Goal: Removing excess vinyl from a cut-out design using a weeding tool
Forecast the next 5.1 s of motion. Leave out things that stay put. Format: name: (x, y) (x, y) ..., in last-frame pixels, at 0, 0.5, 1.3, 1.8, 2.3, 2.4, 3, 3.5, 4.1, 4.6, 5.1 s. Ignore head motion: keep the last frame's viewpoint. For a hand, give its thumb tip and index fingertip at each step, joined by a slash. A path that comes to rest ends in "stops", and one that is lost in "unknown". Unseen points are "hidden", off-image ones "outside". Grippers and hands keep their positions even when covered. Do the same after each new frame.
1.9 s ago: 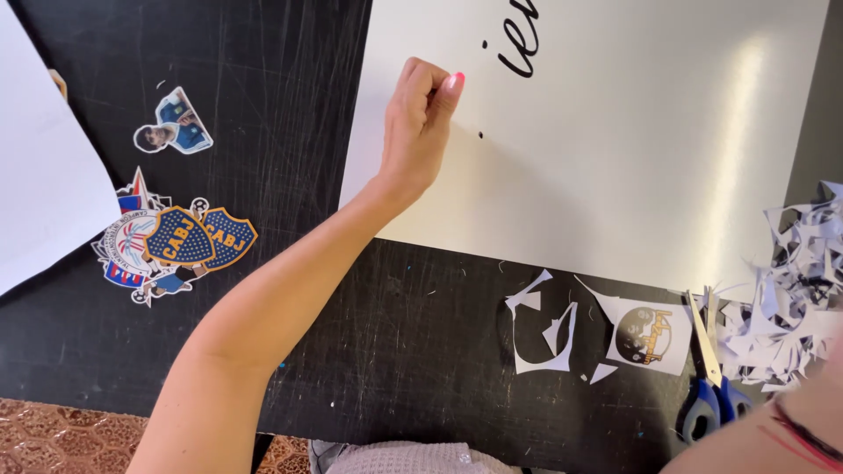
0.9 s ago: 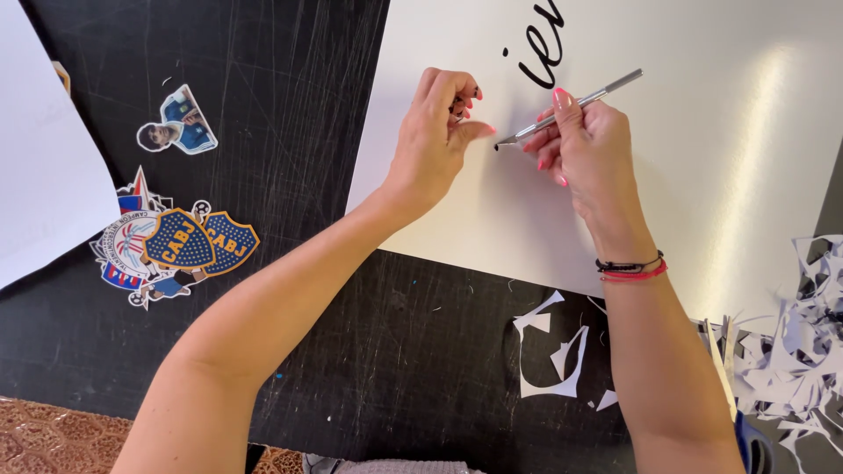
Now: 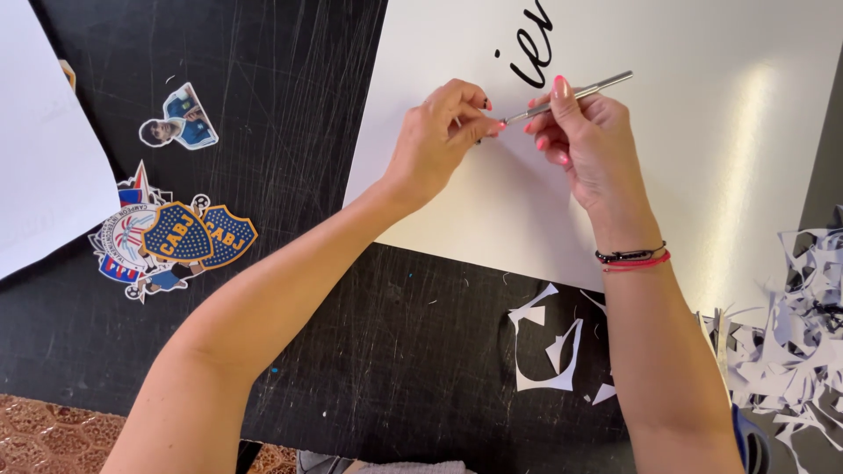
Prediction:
silver craft knife: (568, 97) (632, 73) (521, 130) (517, 131) (513, 131) (514, 131) (514, 131) (516, 134) (513, 131) (510, 132) (521, 123)
crumpled wad of black vinyl scraps: (464, 124) hidden hidden hidden hidden hidden hidden (507, 34) hidden hidden hidden
left hand: (501, 122)/(483, 112) (483, 15)/(487, 47) (466, 60)/(511, 42) (482, 77)/(527, 53) (485, 73)/(535, 55) (484, 77)/(535, 59) (484, 76)/(528, 49) (479, 57)/(520, 26) (476, 76)/(524, 45) (495, 93)/(521, 66) (491, 76)/(539, 30)
right hand: (556, 77)/(532, 109) (629, 52)/(606, 65) (524, 123)/(525, 135) (520, 128)/(517, 124) (515, 125)/(513, 130) (517, 126)/(513, 128) (526, 142)/(513, 121) (522, 124)/(521, 136) (520, 131)/(514, 123) (519, 137)/(514, 129) (518, 116)/(522, 133)

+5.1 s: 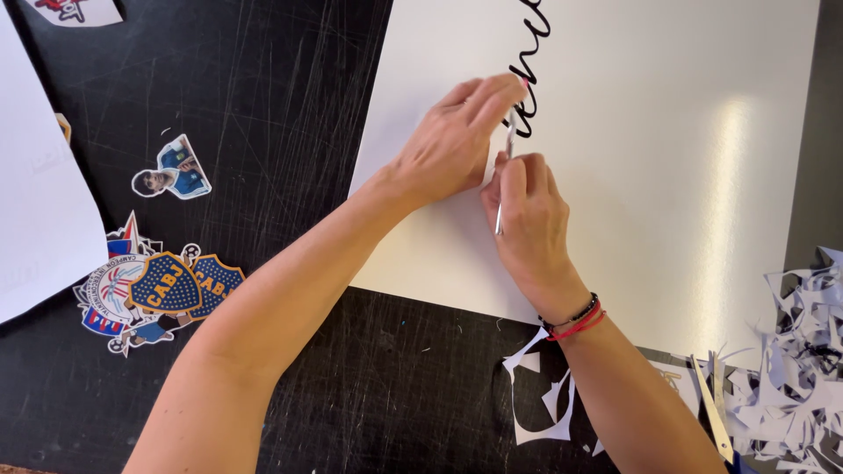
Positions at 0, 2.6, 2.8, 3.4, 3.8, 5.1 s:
silver craft knife: (506, 174) hidden (535, 17) (575, 65) (570, 66) (514, 71)
left hand: (476, 128)/(519, 90) (492, 66)/(513, 54) (465, 32)/(425, 12) (507, 89)/(487, 62) (510, 92)/(484, 73) (448, 15)/(456, 47)
right hand: (503, 167)/(507, 183) (536, 36)/(549, 54) (513, 8)/(505, 34) (567, 55)/(552, 78) (557, 60)/(540, 82) (519, 101)/(506, 74)

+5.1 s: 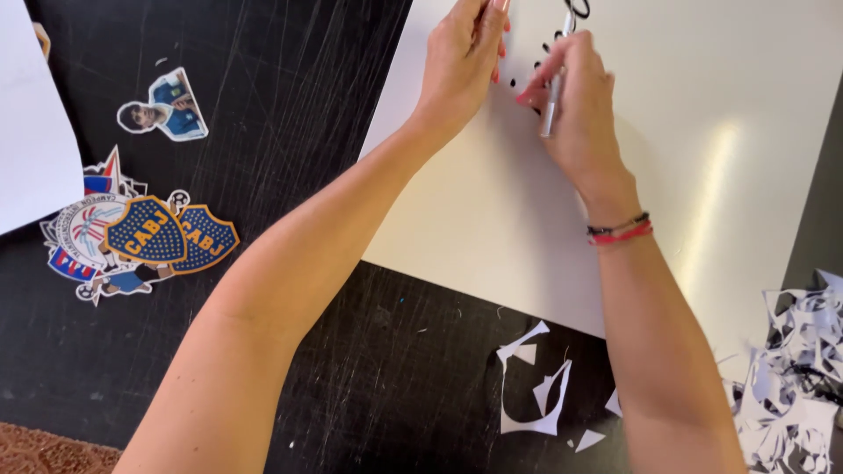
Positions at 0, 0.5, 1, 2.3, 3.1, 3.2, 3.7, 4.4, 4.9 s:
silver craft knife: (558, 71) (632, 74) (578, 81) (660, 56) (634, 33) (626, 27) (609, 31) (614, 24) (618, 21)
crumpled wad of black vinyl scraps: hidden (492, 20) (487, 21) hidden (510, 24) (507, 36) (508, 40) (521, 22) (529, 29)
black vinyl letter i stem: (535, 108) (535, 108) (548, 116) (577, 39) hidden hidden hidden hidden hidden
left hand: outside/(500, 36) (505, 12)/(504, 42) (499, 16)/(497, 37) (558, 20)/(564, 35) (508, 35)/(527, 28) (519, 42)/(525, 37) (528, 41)/(515, 42) (552, 48)/(517, 27) (555, 59)/(523, 25)
right hand: (557, 104)/(550, 73) (602, 82)/(614, 67) (570, 86)/(563, 86) (702, 32)/(646, 50) (627, 17)/(603, 44) (617, 14)/(595, 41) (596, 19)/(578, 51) (598, 15)/(581, 47) (599, 11)/(579, 45)

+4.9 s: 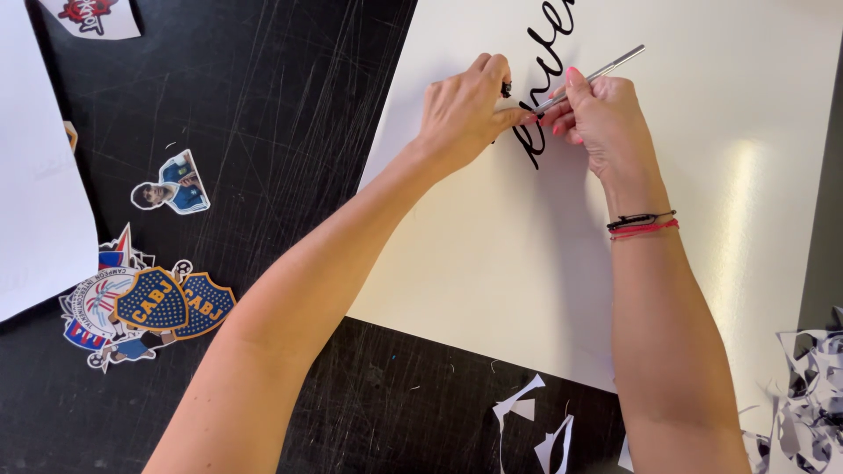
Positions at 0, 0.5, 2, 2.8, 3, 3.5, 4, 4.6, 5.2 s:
silver craft knife: (589, 79) (590, 79) (591, 74) (547, 104) (541, 109) (694, 79) (579, 95) (539, 116) (581, 117)
crumpled wad of black vinyl scraps: (506, 90) (508, 93) (481, 69) (453, 54) (454, 54) (474, 52) (495, 50) (480, 69) hidden
left hand: (534, 115)/(500, 86) (535, 113)/(502, 91) (511, 60)/(487, 82) (470, 42)/(468, 64) (469, 46)/(467, 65) (537, 58)/(537, 83) (493, 30)/(498, 60) (483, 45)/(479, 73) (514, 89)/(486, 86)
right hand: (570, 71)/(554, 101) (570, 72)/(556, 105) (575, 62)/(560, 87) (537, 115)/(536, 101) (557, 112)/(529, 109) (646, 52)/(665, 45) (545, 97)/(569, 86) (564, 125)/(526, 116) (584, 122)/(569, 121)

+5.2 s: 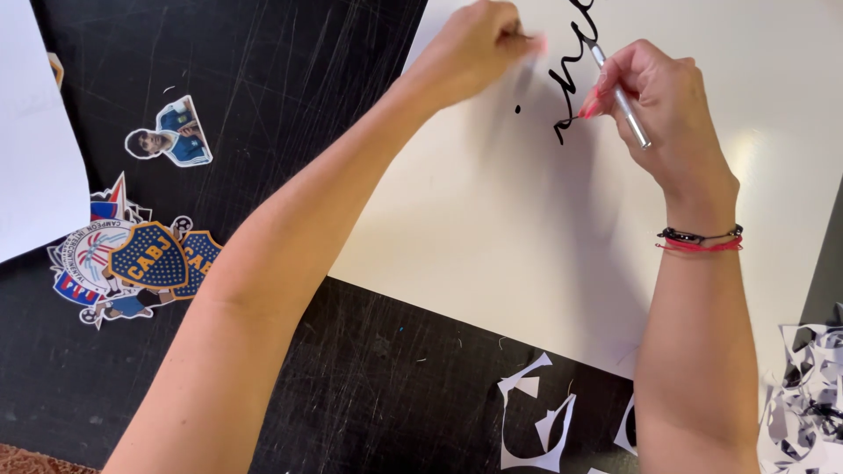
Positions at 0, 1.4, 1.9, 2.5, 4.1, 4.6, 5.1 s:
silver craft knife: (616, 90) (660, 69) (665, 69) (579, 85) (593, 80) (568, 82) (597, 82)
black vinyl letter e: (565, 125) (565, 131) (569, 80) hidden hidden hidden hidden
left hand: (545, 54)/(514, 50) (581, 93)/(555, 110) (570, 19)/(537, 52) (592, 10)/(547, 42) outside/(502, 30) outside/(514, 26) unknown
right hand: (618, 95)/(604, 94) (632, 55)/(644, 60) (626, 58)/(646, 57) (566, 77)/(586, 66) (595, 70)/(586, 69) (596, 98)/(573, 62) (592, 60)/(595, 66)

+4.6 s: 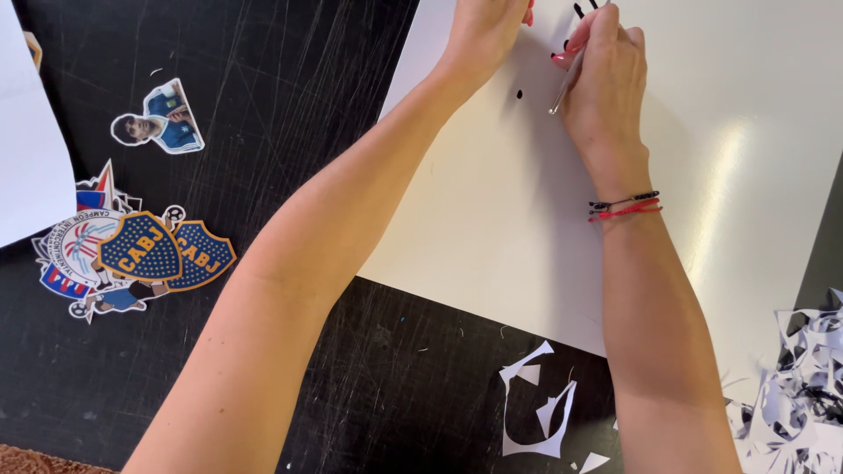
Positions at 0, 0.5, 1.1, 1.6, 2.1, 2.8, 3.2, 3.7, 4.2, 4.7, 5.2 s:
silver craft knife: (574, 66) (606, 66) (589, 132) (577, 128) (580, 120) (597, 120) (596, 107) (602, 100) (667, 88) (593, 156) (549, 159)
crumpled wad of black vinyl scraps: hidden hidden (574, 27) (578, 37) (577, 24) (566, 30) (563, 48) (565, 44) (599, 20) (493, 38) (515, 86)
right hand: (603, 82)/(581, 46) (602, 43)/(605, 49) (583, 126)/(584, 114) (574, 127)/(572, 119) (577, 116)/(571, 112) (589, 119)/(588, 108) (581, 106)/(582, 93) (587, 86)/(582, 79) (651, 69)/(639, 64) (583, 149)/(575, 144) (538, 160)/(543, 155)

